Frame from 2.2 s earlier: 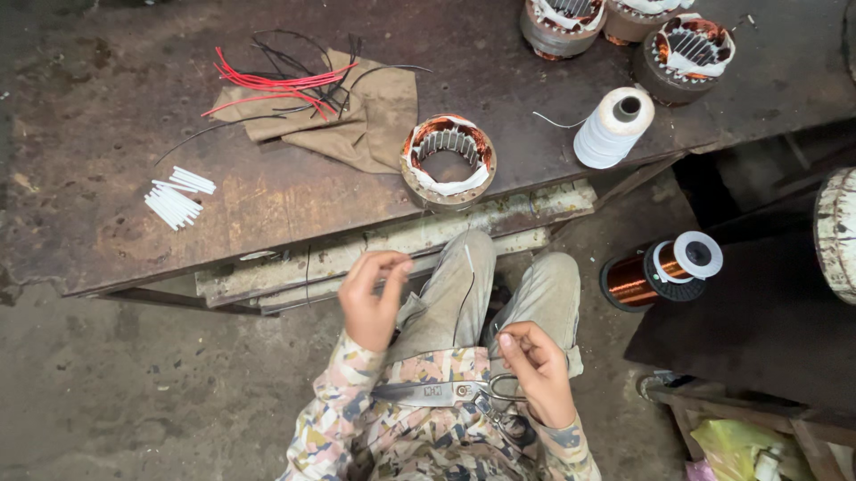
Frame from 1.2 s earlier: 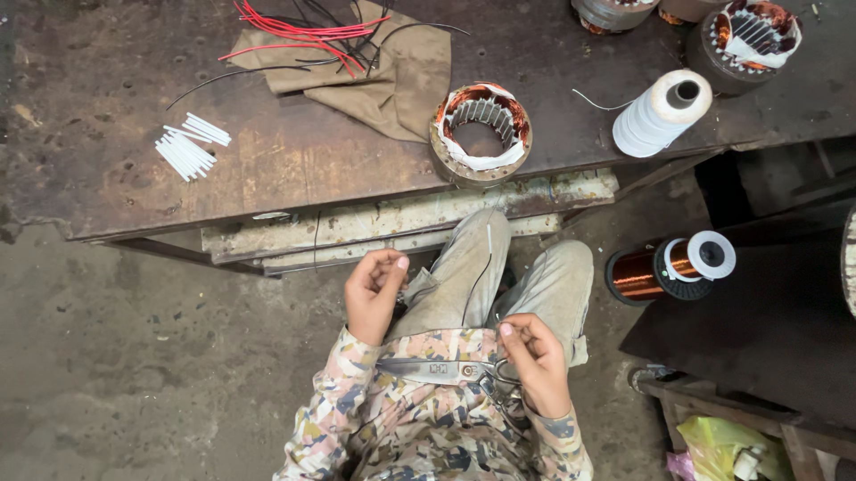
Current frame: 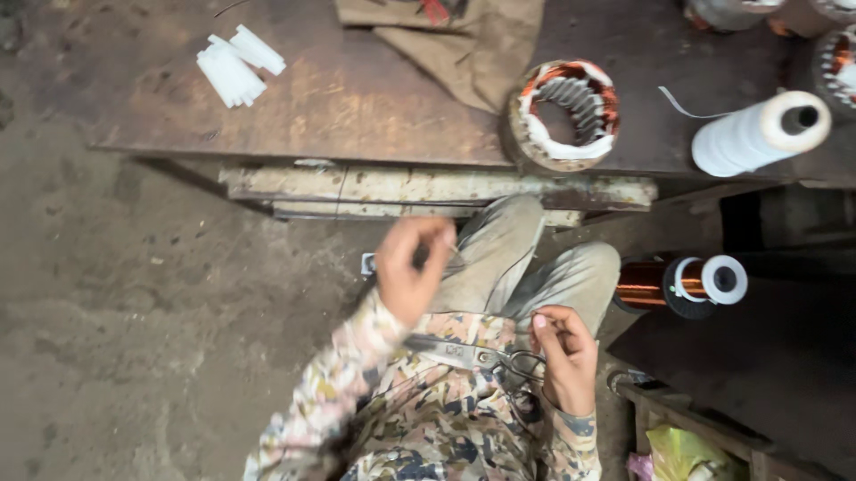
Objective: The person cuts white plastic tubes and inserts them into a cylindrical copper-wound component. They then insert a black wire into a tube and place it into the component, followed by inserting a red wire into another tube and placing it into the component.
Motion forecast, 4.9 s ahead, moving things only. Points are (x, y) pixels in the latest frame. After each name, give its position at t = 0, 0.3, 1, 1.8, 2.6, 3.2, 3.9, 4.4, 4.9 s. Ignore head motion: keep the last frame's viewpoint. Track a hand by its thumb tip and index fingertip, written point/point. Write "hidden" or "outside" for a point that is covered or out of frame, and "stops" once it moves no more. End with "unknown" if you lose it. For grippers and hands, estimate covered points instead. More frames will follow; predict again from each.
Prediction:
copper-wound motor stator: (563, 116) (559, 124) (545, 125) stops
black lead wire: (532, 405) (537, 406) hidden hidden hidden (544, 256) (541, 259) (550, 253) (549, 253)
white plastic tube: hidden hidden (533, 200) (516, 193) hidden hidden hidden hidden hidden
left hand: (448, 233)/(445, 225) (538, 155)/(515, 135) (482, 188)/(477, 181) (482, 199)/(480, 180) (478, 198)/(475, 188) (487, 209)/(486, 202) (488, 191)/(486, 184) (484, 182)/(483, 174) (493, 198)/(488, 190)
right hand: (539, 320)/(537, 313) (558, 267)/(560, 258) (517, 193)/(524, 185) (500, 190)/(505, 180) (500, 183)/(495, 171) (504, 187)/(506, 178) stops

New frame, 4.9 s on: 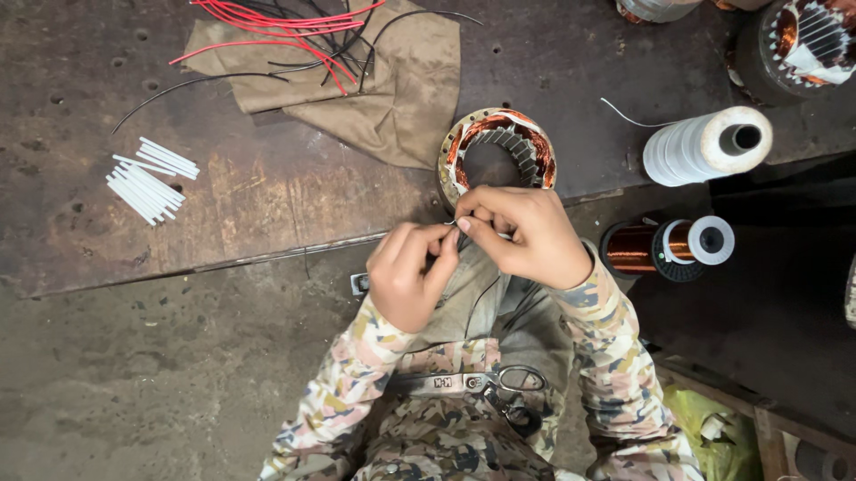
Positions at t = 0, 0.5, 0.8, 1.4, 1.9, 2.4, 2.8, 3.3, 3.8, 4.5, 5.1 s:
black lead wire: (522, 305) (521, 304) (517, 301) (525, 306) (536, 305) (538, 307) (539, 311) (541, 311) (541, 306) (546, 310) (553, 304)
left hand: (453, 238)/(446, 232) (445, 221)/(460, 225) (447, 235)/(438, 218) (443, 235)/(440, 213) (461, 209)/(471, 219) (454, 208)/(465, 214) (458, 226)/(452, 212) (453, 226)/(440, 209) (449, 217)/(448, 202) (456, 220)/(454, 208) (456, 214)/(445, 195)
right hand: (466, 225)/(466, 216) (465, 228)/(464, 216) (468, 226)/(465, 216) (473, 223)/(469, 214) (475, 218)/(473, 211) (474, 216)/(473, 208) (475, 214)/(474, 207) (476, 214)/(475, 207) (479, 209)/(479, 203) (478, 209)/(478, 203) (482, 202)/(483, 197)

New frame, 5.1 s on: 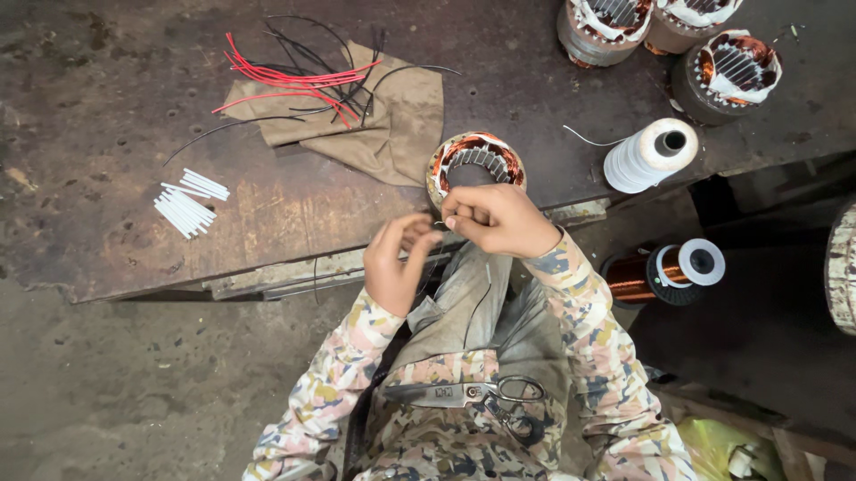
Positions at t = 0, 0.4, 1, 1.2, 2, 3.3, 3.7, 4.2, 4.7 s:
black lead wire: (519, 306) (523, 308) hidden hidden hidden hidden hidden (465, 261) (465, 261)
white plastic tube: hidden hidden (517, 225) (523, 220) (501, 225) (487, 215) (470, 203) (463, 210) (463, 210)
red lead wire: (282, 95) (282, 95) (282, 95) (282, 95) (282, 95) (282, 95) (282, 95) (282, 95) (233, 53)
left hand: (432, 237)/(422, 224) (437, 219)/(435, 216) (432, 210)/(453, 183) (452, 214)/(465, 198) (446, 220)/(453, 208) (451, 213)/(451, 203) (448, 205)/(448, 193) (203, 90)/(211, 69) (203, 47)/(186, 38)
right hand: (450, 224)/(451, 220) (450, 220)/(449, 214) (500, 223)/(501, 216) (503, 216)/(503, 210) (486, 228)/(487, 218) (486, 224)/(489, 217) (483, 215)/(482, 210) (517, 274)/(524, 250) (535, 294)/(540, 274)

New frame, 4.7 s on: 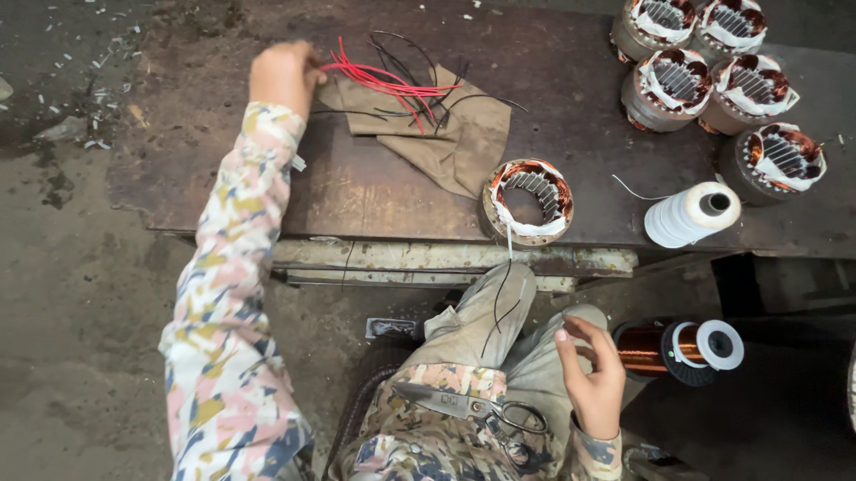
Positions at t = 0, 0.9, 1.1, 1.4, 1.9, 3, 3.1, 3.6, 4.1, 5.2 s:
large metal scissors: (477, 408) (477, 408) (477, 408) (477, 408) (477, 408) (477, 408) (477, 408) (468, 421) (459, 434) (499, 408)
red lead wire: (365, 73) (441, 321) (438, 324) (440, 327) (442, 322) hidden hidden (437, 332) (420, 377) (480, 372)
white plastic tube: hidden hidden hidden hidden (384, 279) (463, 350) (445, 341) (439, 360) hidden (442, 381)
left hand: (323, 70)/(314, 61) (254, 180)/(226, 159) (270, 182)/(248, 162) (263, 171)/(242, 160) (376, 279)/(383, 263) (462, 365)/(458, 320) (445, 354)/(425, 299) (436, 338)/(449, 334) (414, 335)/(418, 318) (460, 381)/(468, 369)
right hand: (560, 333)/(567, 316) (447, 337)/(445, 326) (443, 340)/(442, 330) (445, 340)/(444, 333) (445, 347)/(449, 335) (507, 372)/(504, 349) (513, 377)/(512, 353) (493, 433)/(499, 419) (488, 473)/(492, 445) (471, 470)/(511, 429)

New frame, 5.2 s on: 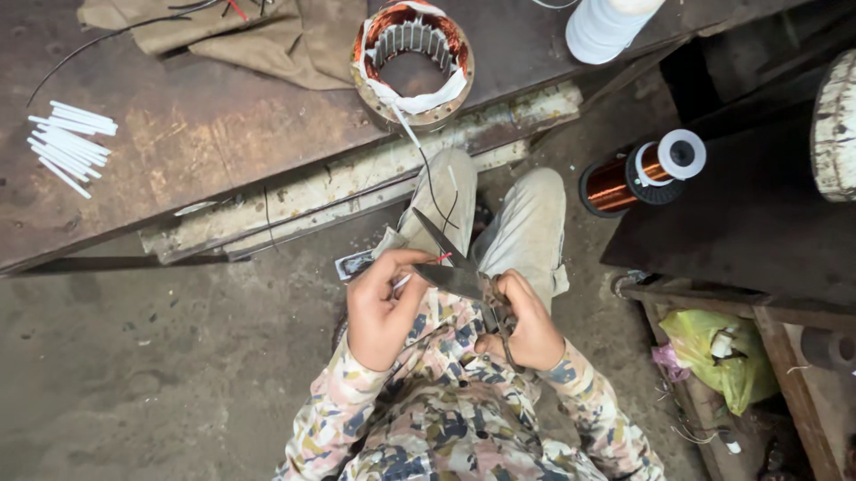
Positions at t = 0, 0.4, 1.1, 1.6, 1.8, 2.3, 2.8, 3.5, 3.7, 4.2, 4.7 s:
large metal scissors: (479, 286) (477, 288) (479, 297) (480, 296) (480, 296) (479, 302) (482, 301) (488, 297) (499, 277) (493, 301) (482, 296)
red lead wire: (443, 258) (450, 263) (450, 272) (446, 271) (449, 268) (458, 288) (459, 276) hidden hidden hidden (447, 281)
left hand: (422, 274)/(426, 258) (428, 280)/(427, 274) (428, 290)/(432, 269) (426, 296)/(431, 279) (425, 296)/(431, 279) (438, 303)/(444, 290) (440, 301)/(451, 291) (457, 316)/(456, 308) (463, 314)/(468, 312) (433, 283)/(439, 269) (426, 290)/(430, 282)
right hand: (469, 351)/(498, 300) (479, 323)/(501, 306) (478, 326)/(492, 301) (493, 332)/(511, 311) (495, 337)/(512, 313) (486, 331)/(498, 306) (493, 339)/(511, 319) (494, 327)/(511, 314) (500, 314)/(518, 310) (489, 333)/(507, 315) (488, 323)/(505, 304)

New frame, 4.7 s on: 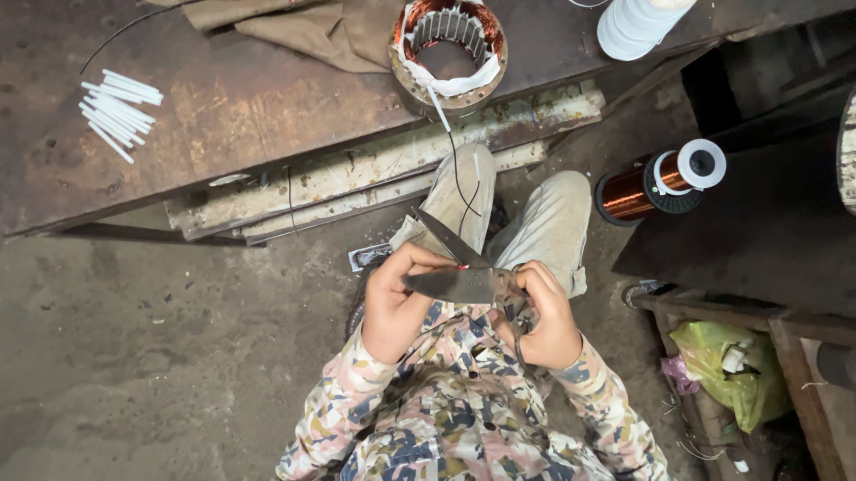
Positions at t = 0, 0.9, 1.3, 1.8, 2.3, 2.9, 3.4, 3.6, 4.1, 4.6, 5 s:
large metal scissors: (494, 285) (497, 282) (496, 290) (501, 304) (498, 287) (467, 324) (458, 320) stops
red lead wire: (460, 267) (470, 270) (475, 271) (436, 346) (447, 338) (441, 346) (435, 353) hidden hidden hidden hidden
left hand: (439, 275)/(444, 267) (446, 280)/(445, 280) (453, 292)/(456, 276) (460, 295)/(465, 295) (461, 297)/(463, 311) (452, 288)/(463, 285) (483, 284)/(488, 272) (478, 282)/(478, 263) (484, 286)/(486, 270) (475, 284)/(469, 273) (467, 276)/(458, 268)
right hand: (497, 312)/(516, 294) (505, 321)/(524, 304) (500, 319)/(514, 296) (505, 331)/(523, 309) (497, 318)/(513, 318) (512, 360)/(503, 332) (493, 281)/(476, 274) (492, 276)/(477, 282) (509, 273)/(498, 280) (516, 230)/(510, 238) (499, 239)/(504, 232)

